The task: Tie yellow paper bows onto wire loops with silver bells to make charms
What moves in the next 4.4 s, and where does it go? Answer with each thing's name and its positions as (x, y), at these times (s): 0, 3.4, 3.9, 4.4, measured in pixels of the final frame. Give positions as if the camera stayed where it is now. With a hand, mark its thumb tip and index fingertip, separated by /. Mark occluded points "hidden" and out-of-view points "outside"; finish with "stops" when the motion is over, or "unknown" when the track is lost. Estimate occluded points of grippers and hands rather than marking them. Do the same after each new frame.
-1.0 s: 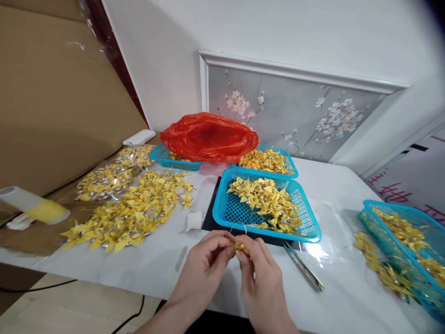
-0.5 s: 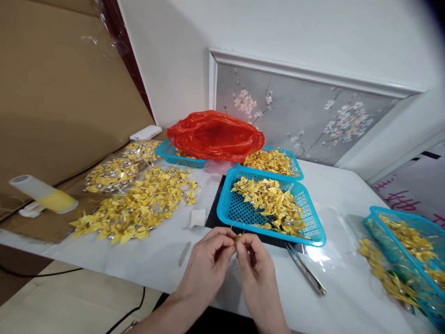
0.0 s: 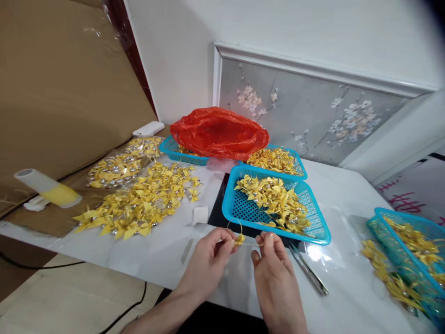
yellow bow charm with loop and silver bell: (239, 238) (257, 238) (269, 262) (271, 260)
left hand: (236, 240)/(236, 251) (253, 241)/(240, 244) (267, 263)/(258, 249) (266, 269)/(268, 260)

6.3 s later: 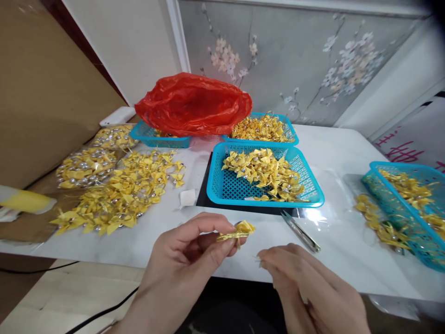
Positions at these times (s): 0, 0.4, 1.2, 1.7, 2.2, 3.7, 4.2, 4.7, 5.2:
yellow bow charm with loop and silver bell: (238, 231) (243, 224) (254, 221) (253, 226) (253, 224) (250, 229) (236, 213) (231, 214) (243, 220)
metal thread snips: (301, 232) (296, 227) (321, 219) (282, 240) (277, 243) (269, 235) (278, 221) (274, 225) hidden
left hand: (239, 240)/(234, 234) (244, 231)/(238, 227) (253, 231)/(250, 218) (236, 230)/(250, 224) (245, 232)/(257, 227) (252, 233)/(252, 231) (237, 215)/(235, 207) (225, 221)/(227, 221) (223, 227)/(224, 214)
right hand: (275, 263)/(261, 263) (310, 231)/(304, 224) (335, 227)/(324, 224) (275, 243)/(270, 232) (270, 249)/(266, 236) (268, 241)/(260, 231) (275, 224)/(272, 218) (272, 226)/(270, 217) (254, 226)/(248, 230)

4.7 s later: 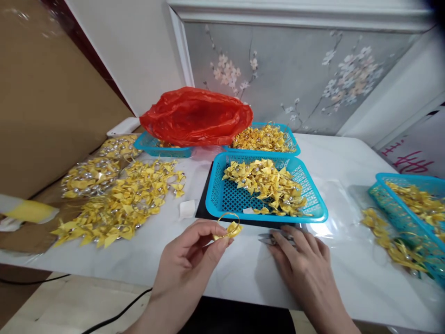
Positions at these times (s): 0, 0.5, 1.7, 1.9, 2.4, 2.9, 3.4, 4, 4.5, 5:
yellow bow charm with loop and silver bell: (230, 231) (243, 240) (233, 261) (238, 283) (250, 246) (246, 257) (252, 259) (250, 261) (252, 254) (250, 251)
metal thread snips: (277, 241) hidden (297, 242) stops
left hand: (225, 239)/(226, 239) (222, 244)/(223, 232) (237, 259)/(236, 268) (237, 280)/(235, 283) (236, 266)/(228, 253) (236, 256)/(246, 271) (245, 251)/(241, 272) (248, 245)/(239, 267) (233, 233)/(244, 251) (255, 262)/(248, 275)
right hand: (275, 242)/(273, 232) (254, 246)/(248, 251) (257, 260)/(247, 257) (251, 264)/(234, 253) (261, 244)/(256, 249) (249, 257)/(243, 265) (263, 244)/(253, 256) (259, 249)/(250, 264) (258, 236)/(255, 258) (256, 232)/(256, 258)

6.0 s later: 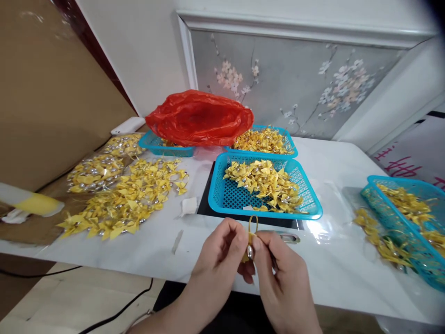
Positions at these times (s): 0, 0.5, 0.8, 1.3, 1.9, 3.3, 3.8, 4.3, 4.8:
yellow bow charm with loop and silver bell: (250, 247) (253, 248) (241, 248) (228, 247) (170, 244) (166, 249) (165, 254) (152, 239) (165, 205)
left hand: (253, 229)/(249, 251) (252, 231)/(246, 257) (231, 225)/(237, 245) (225, 234)/(216, 254) (162, 238)/(158, 256) (162, 239)/(165, 253) (159, 236)/(167, 252) (155, 227)/(153, 243) (167, 203)/(165, 198)
right hand: (255, 240)/(247, 258) (263, 234)/(254, 251) (250, 234)/(243, 252) (233, 232)/(230, 246) (184, 238)/(184, 241) (160, 263)/(178, 235) (157, 265)/(174, 248) (167, 258)/(175, 250) (192, 260)/(192, 259)

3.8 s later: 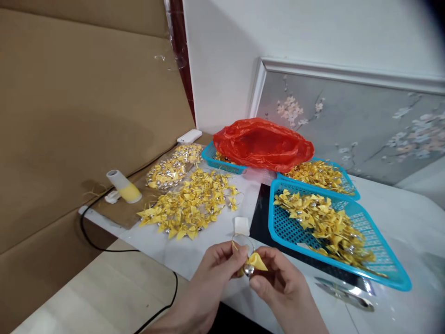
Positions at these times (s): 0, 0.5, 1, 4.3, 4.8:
yellow bow charm with loop and silver bell: (250, 263) (229, 242) (225, 210) hidden hidden
small white square box: (241, 226) (241, 226) (241, 226) (256, 221) (257, 219)
left hand: (250, 244)/(250, 262) (232, 231)/(229, 247) (229, 209)/(225, 203) (254, 226)/(254, 220) (228, 200)/(225, 192)
right hand: (250, 273)/(249, 259) (248, 267)/(242, 260) (267, 278)/(257, 276) unknown

